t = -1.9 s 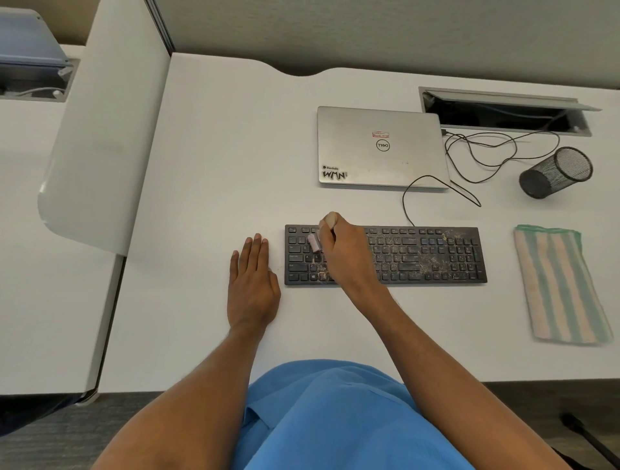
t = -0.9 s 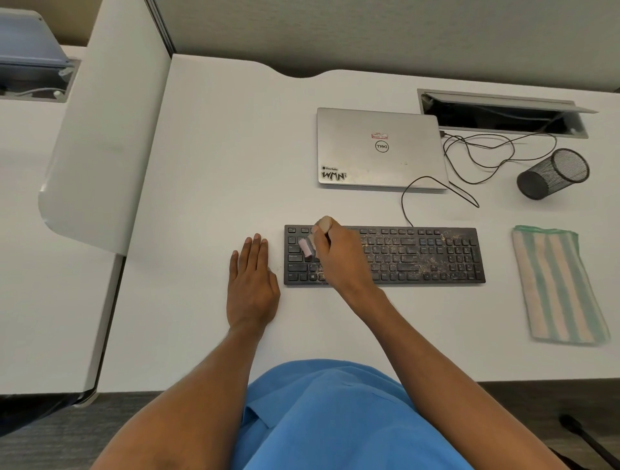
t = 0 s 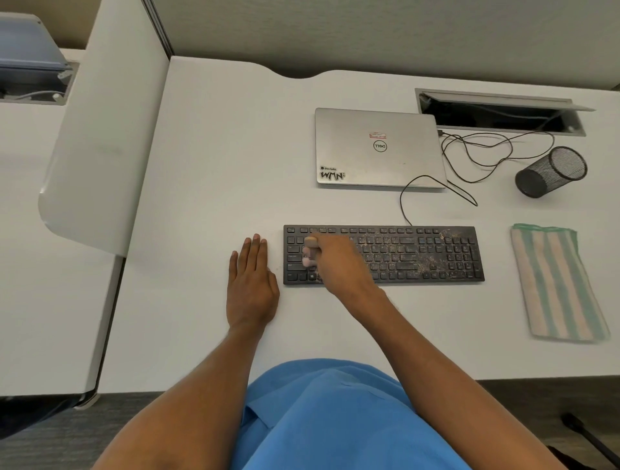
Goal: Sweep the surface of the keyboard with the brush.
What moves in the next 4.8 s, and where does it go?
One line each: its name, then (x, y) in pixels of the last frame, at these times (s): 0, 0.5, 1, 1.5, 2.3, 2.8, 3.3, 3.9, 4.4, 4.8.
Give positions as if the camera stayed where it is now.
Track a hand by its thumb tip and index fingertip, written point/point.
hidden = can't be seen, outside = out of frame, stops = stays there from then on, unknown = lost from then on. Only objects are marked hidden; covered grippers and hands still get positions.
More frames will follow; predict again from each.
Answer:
small cleaning brush with pink head: (309, 253) (304, 254) (294, 256) (292, 243) (296, 234) (301, 236) (303, 253) (321, 255) (321, 257) (321, 259)
right hand: (314, 252)/(301, 253) (307, 251)/(298, 255) (303, 253)/(293, 263) (295, 238)/(291, 247) (307, 231)/(295, 235) (307, 228)/(304, 241) (306, 246)/(301, 257) (326, 240)/(326, 260) (330, 245)/(331, 264) (332, 243)/(331, 265)

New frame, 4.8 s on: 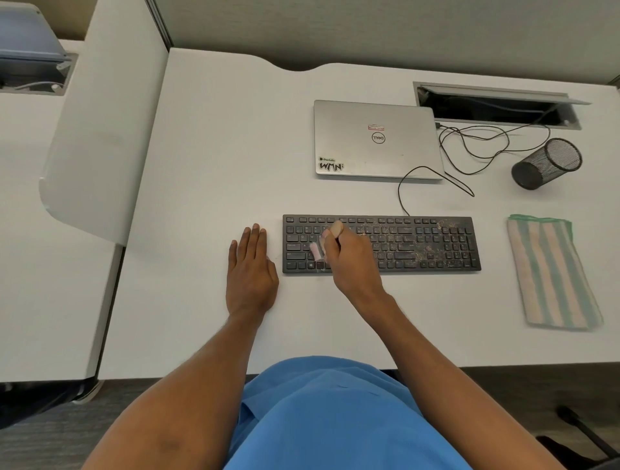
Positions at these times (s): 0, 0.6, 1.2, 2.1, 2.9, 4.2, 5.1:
small cleaning brush with pink head: (321, 246) (322, 259) (300, 256) (307, 243) (319, 260) (327, 258) (291, 255)
right hand: (331, 230)/(330, 252) (330, 247)/(330, 264) (304, 250)/(295, 258) (309, 228)/(312, 243) (326, 237)/(328, 256) (335, 244)/(337, 262) (291, 251)/(292, 263)

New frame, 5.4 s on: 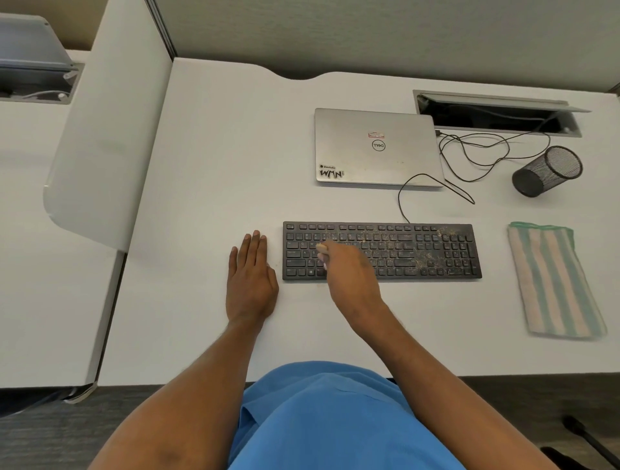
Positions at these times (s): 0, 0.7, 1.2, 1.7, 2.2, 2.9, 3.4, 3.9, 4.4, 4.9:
small cleaning brush with pink head: (323, 256) (300, 265) (330, 261) (328, 259) (306, 249) (327, 248) (308, 220) (321, 208) (338, 205) (343, 211)
right hand: (329, 255)/(321, 253) (297, 262)/(299, 272) (327, 256)/(327, 270) (332, 253)/(321, 254) (312, 244)/(300, 243) (332, 241)/(321, 245) (315, 215)/(308, 219) (329, 206)/(325, 212) (341, 200)/(333, 198) (343, 196)/(340, 206)

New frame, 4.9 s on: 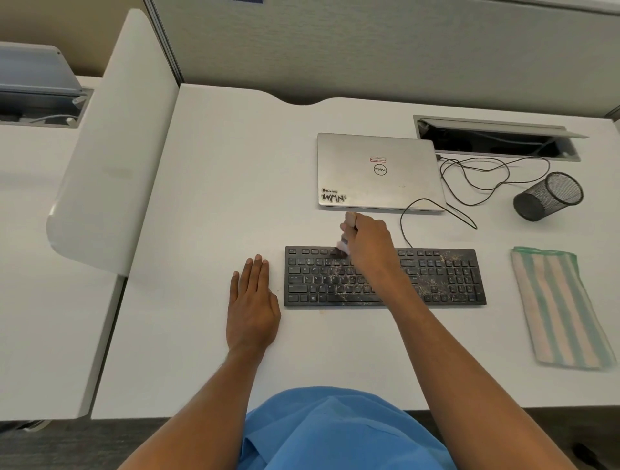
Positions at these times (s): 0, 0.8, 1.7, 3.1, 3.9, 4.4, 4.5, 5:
small cleaning brush with pink head: (346, 237) (337, 253) (327, 252) (337, 249) (343, 270) (304, 258) (323, 257) (303, 257)
right hand: (346, 223)/(343, 233) (345, 236)/(347, 254) (333, 239)/(336, 259) (346, 237)/(350, 257) (348, 248)/(350, 268) (311, 255)/(302, 261) (329, 256)/(316, 250) (311, 254)/(301, 261)

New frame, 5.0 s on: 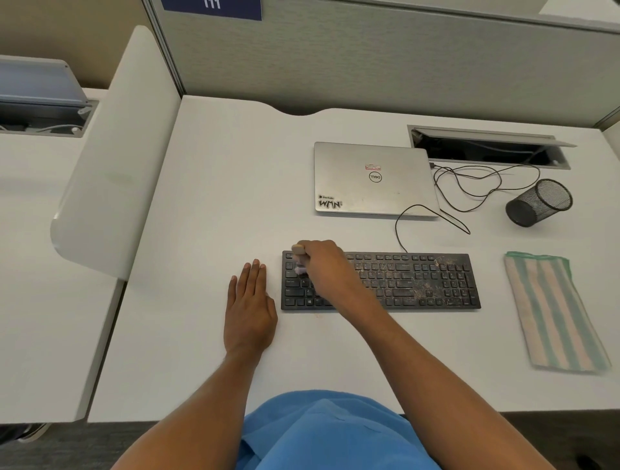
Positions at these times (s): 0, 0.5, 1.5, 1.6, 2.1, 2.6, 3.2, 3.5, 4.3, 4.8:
small cleaning brush with pink head: (299, 261) (324, 248) (304, 270) (316, 270) (302, 262) (322, 265) (329, 264) (334, 277) (330, 267) (336, 266)
right hand: (307, 258)/(297, 264) (327, 243)/(314, 240) (310, 265)/(300, 269) (330, 268)/(315, 267) (308, 260)/(296, 266) (323, 265)/(308, 263) (330, 246)/(332, 265) (338, 249)/(339, 270) (332, 250)/(333, 266) (341, 250)/(343, 270)

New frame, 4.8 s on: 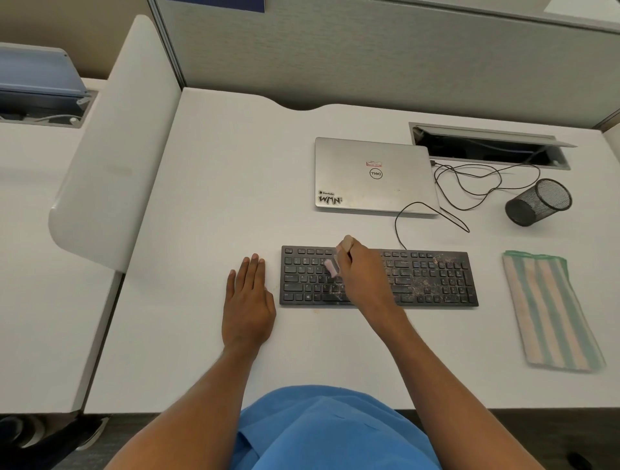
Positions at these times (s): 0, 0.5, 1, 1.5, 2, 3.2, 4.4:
small cleaning brush with pink head: (335, 262) (339, 259) (342, 262) (338, 273) (344, 276) (346, 286) (343, 288)
right hand: (341, 246)/(342, 265) (349, 241)/(349, 263) (348, 243)/(349, 264) (337, 256)/(342, 275) (348, 273)/(335, 281) (353, 285)/(339, 291) (348, 254)/(348, 279)

